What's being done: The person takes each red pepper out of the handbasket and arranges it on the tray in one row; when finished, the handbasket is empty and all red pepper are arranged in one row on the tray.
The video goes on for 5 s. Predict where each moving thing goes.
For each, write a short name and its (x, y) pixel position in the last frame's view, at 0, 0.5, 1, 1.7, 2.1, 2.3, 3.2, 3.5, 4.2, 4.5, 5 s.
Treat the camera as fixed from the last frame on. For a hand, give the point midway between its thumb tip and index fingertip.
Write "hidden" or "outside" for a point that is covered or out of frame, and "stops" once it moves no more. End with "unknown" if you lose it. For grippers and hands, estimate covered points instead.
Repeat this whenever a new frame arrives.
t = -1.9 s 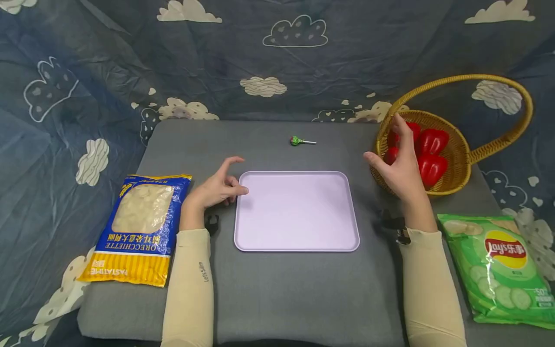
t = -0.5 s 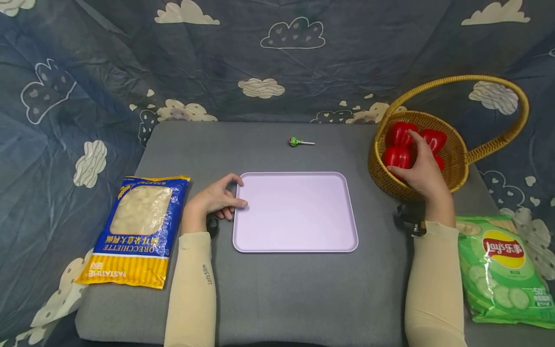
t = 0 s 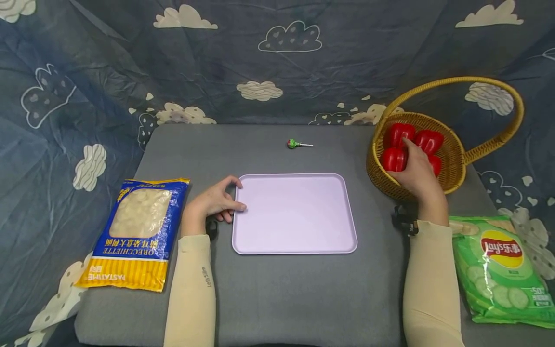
red bell pepper: (394, 160) (394, 160) (394, 159) (397, 155) (401, 151) (402, 149) (383, 143) (356, 146) (276, 166) (256, 179) (251, 187)
right hand: (402, 158) (401, 161) (402, 160) (406, 153) (411, 148) (413, 146) (397, 139) (370, 143) (289, 163) (269, 175) (265, 184)

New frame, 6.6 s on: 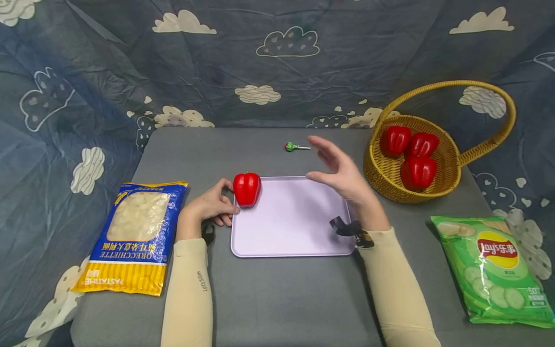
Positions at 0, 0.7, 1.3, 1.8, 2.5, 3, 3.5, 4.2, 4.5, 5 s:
red bell pepper: (418, 173) (418, 173) (417, 173) (410, 172) (410, 172) (409, 172) (409, 171) (407, 170) stops
right hand: (316, 158) (438, 144) (433, 146) (424, 150) (417, 153) (416, 154) stops

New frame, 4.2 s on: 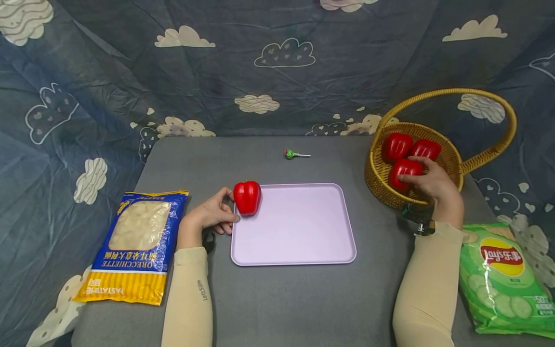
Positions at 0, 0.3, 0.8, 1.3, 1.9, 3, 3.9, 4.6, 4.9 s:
red bell pepper: (406, 175) (405, 174) (406, 171) (411, 167) (396, 157) (293, 179) (277, 193) stops
right hand: (412, 166) (412, 167) (414, 164) (417, 158) (405, 149) (300, 173) (283, 188) stops

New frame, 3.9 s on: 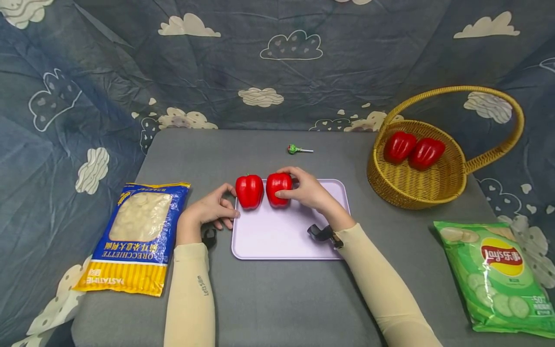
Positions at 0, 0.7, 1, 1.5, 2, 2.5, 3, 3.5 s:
right hand: (285, 183) (283, 183) (283, 182) (283, 182) (301, 169) (389, 136) (453, 123) (448, 130)

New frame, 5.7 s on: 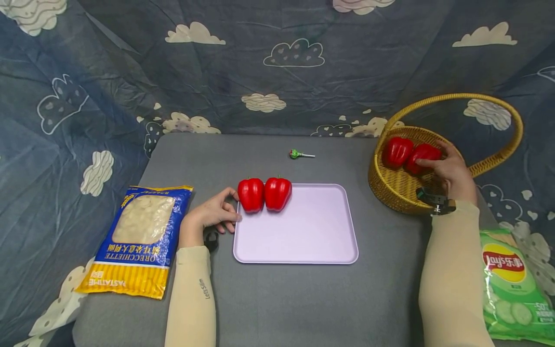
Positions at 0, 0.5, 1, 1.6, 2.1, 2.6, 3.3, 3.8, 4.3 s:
red bell pepper: (423, 159) (424, 159) (423, 159) (423, 159) (426, 155) (441, 143) (387, 153) (336, 169) (313, 187)
right hand: (433, 149) (431, 152) (430, 151) (430, 152) (435, 148) (451, 139) (395, 150) (344, 168) (321, 184)

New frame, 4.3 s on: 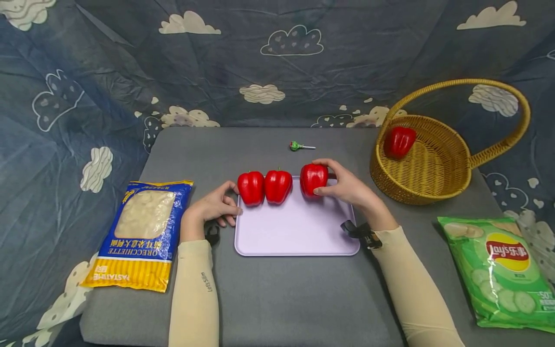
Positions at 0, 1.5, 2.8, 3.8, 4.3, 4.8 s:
right hand: (322, 177) (313, 182) (344, 161) (436, 117) (429, 119) (421, 124)

